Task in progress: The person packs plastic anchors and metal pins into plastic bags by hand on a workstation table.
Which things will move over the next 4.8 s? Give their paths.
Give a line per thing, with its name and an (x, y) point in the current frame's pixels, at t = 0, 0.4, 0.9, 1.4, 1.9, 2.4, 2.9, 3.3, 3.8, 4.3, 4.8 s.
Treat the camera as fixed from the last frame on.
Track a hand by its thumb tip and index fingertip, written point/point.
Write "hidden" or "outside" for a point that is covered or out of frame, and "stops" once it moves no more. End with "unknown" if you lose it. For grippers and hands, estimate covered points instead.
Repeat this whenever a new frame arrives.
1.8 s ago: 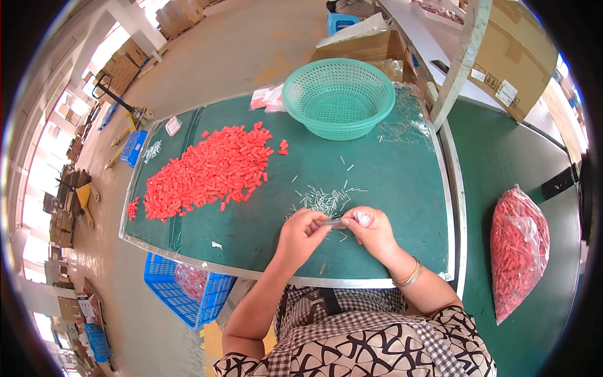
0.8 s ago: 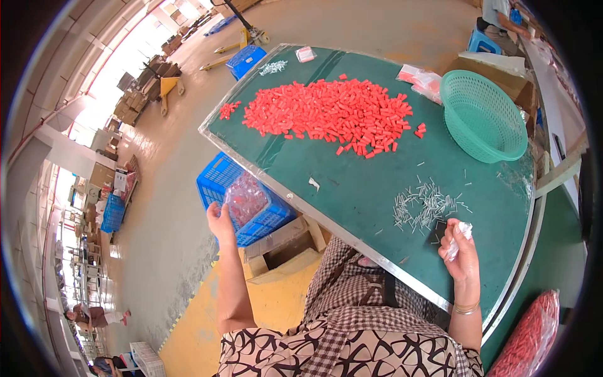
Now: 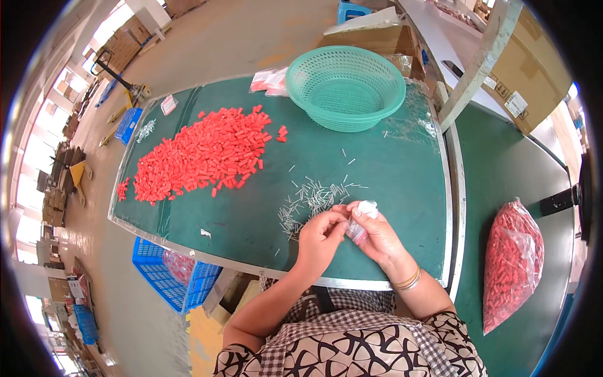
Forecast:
bunch of folded plastic bags: (367, 210) (366, 209) (371, 209) (365, 209) (367, 209) (374, 207) (369, 213) (358, 218) (355, 228) (355, 227) (359, 224)
small clear plastic bag: (354, 231) (354, 228) (329, 209) (337, 219) (342, 212) (351, 224) (350, 226) (334, 222) (338, 218) (339, 218) (339, 212)
left hand: (345, 226)/(344, 222) (337, 219)/(334, 216) (318, 212)/(314, 211) (327, 220)/(326, 220) (336, 221)/(332, 221) (345, 217)/(344, 212) (343, 220)/(343, 217) (327, 219)/(327, 217) (333, 228)/(329, 222) (330, 226)/(329, 222) (330, 219)/(328, 218)
right hand: (358, 209)/(348, 207) (357, 208)/(349, 206) (358, 206)/(353, 202) (351, 211)/(347, 213) (351, 212)/(348, 211) (356, 209)/(355, 208) (351, 215)/(354, 220) (342, 222)/(339, 222) (338, 229)/(341, 225) (340, 228)/(345, 228) (343, 224)/(349, 225)

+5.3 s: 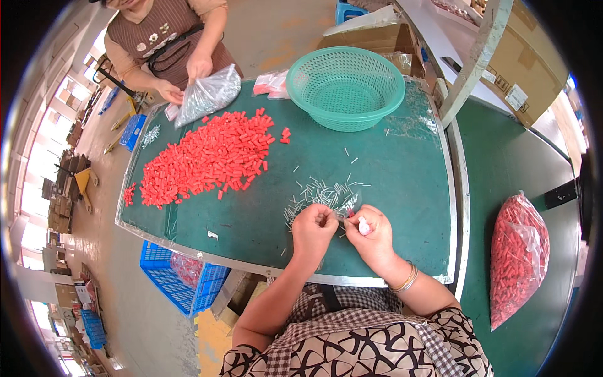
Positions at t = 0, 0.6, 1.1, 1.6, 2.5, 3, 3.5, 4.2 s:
small clear plastic bag: (347, 209) (340, 210) (341, 223) (346, 215) stops
left hand: (331, 214)/(330, 216) (330, 213)/(322, 196) (329, 223)/(326, 199) (317, 209)/(321, 201) (299, 193)/(299, 189) (293, 167)/(292, 166) (285, 180)/(285, 176) (276, 179)/(275, 179)
right hand: (347, 223)/(353, 225) (341, 232)/(346, 212) (337, 237)/(338, 212) (342, 231)/(343, 204) stops

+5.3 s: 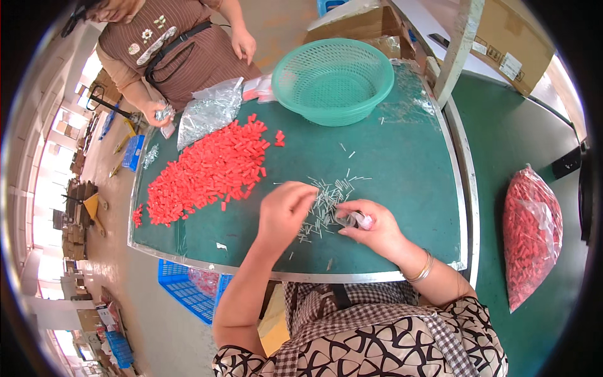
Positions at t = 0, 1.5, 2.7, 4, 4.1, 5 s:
bunch of folded plastic bags: (363, 221) (359, 224) (364, 220) (375, 208) (374, 208) (365, 217)
small clear plastic bag: (345, 219) (342, 221) (347, 216) (358, 200) (357, 201) (352, 208)
left hand: (312, 196)/(313, 190) (278, 137)/(278, 134) (265, 147)/(265, 143) (313, 201)/(312, 194) (332, 206)/(332, 196) (347, 216)/(345, 210)
right hand: (342, 233)/(339, 207) (342, 237)/(338, 214) (344, 231)/(342, 207) (353, 215)/(355, 191) (353, 214)/(355, 190) (350, 220)/(351, 193)

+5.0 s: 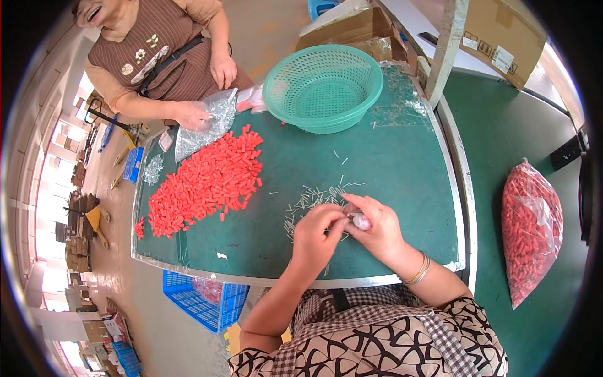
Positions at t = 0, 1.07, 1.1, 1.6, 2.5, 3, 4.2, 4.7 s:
bunch of folded plastic bags: (361, 221) (370, 219) (369, 219) (369, 223) (363, 206) (367, 208) (370, 212) (366, 220)
small clear plastic bag: (348, 213) (336, 223) (335, 224) (251, 287) hidden hidden hidden hidden
small clear plastic bag: hidden hidden hidden hidden (359, 228) (361, 233) (348, 216) (348, 223)
red plastic anchor: hidden (337, 225) (336, 226) (251, 291) hidden hidden hidden hidden
left hand: (344, 221)/(341, 215) (320, 227)/(318, 222) (320, 227)/(317, 223) (244, 287)/(244, 283) (358, 237)/(354, 228) (356, 227)/(353, 222) (341, 222)/(334, 212) (341, 230)/(342, 224)
right hand: (346, 225)/(346, 198) (350, 222)/(349, 219) (350, 222)/(349, 219) (350, 231)/(348, 229) (356, 208)/(344, 208) (357, 214)/(349, 209) (351, 218)/(354, 217) (346, 228)/(354, 231)

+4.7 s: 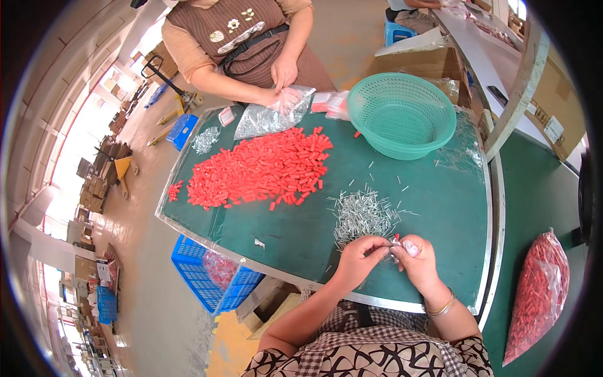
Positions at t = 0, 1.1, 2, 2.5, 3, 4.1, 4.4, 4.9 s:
bunch of folded plastic bags: (411, 247) (408, 245) (405, 251) (406, 257) (394, 265) (394, 266) (395, 263) (398, 258)
small clear plastic bag: (394, 246) (385, 248) (387, 243) (392, 241) (381, 252) (379, 262) (380, 260) (383, 255)
left hand: (386, 250)/(387, 245) (378, 245)/(376, 242) (382, 248)/(382, 244) (381, 243)/(380, 241) (375, 261)/(372, 248) (363, 256)/(359, 232) (359, 232)/(361, 223) (358, 229)/(359, 225)
right hand: (392, 250)/(397, 254) (391, 247)/(390, 252) (390, 252)/(396, 252) (393, 251)/(400, 252) (383, 265)/(392, 263) (375, 278)/(376, 253) (376, 276)/(377, 250) (377, 271)/(379, 247)

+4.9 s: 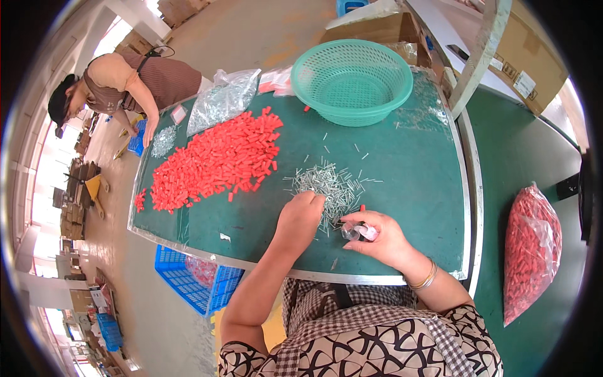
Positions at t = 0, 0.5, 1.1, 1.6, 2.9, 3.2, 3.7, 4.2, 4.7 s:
left hand: (321, 207)/(321, 203) (321, 211)/(326, 208) (320, 214)/(322, 205) (280, 180)/(282, 177) (319, 208)/(318, 205) (337, 221)/(341, 213) (264, 171)/(261, 162) (306, 193)/(309, 184) (337, 218)/(336, 211)

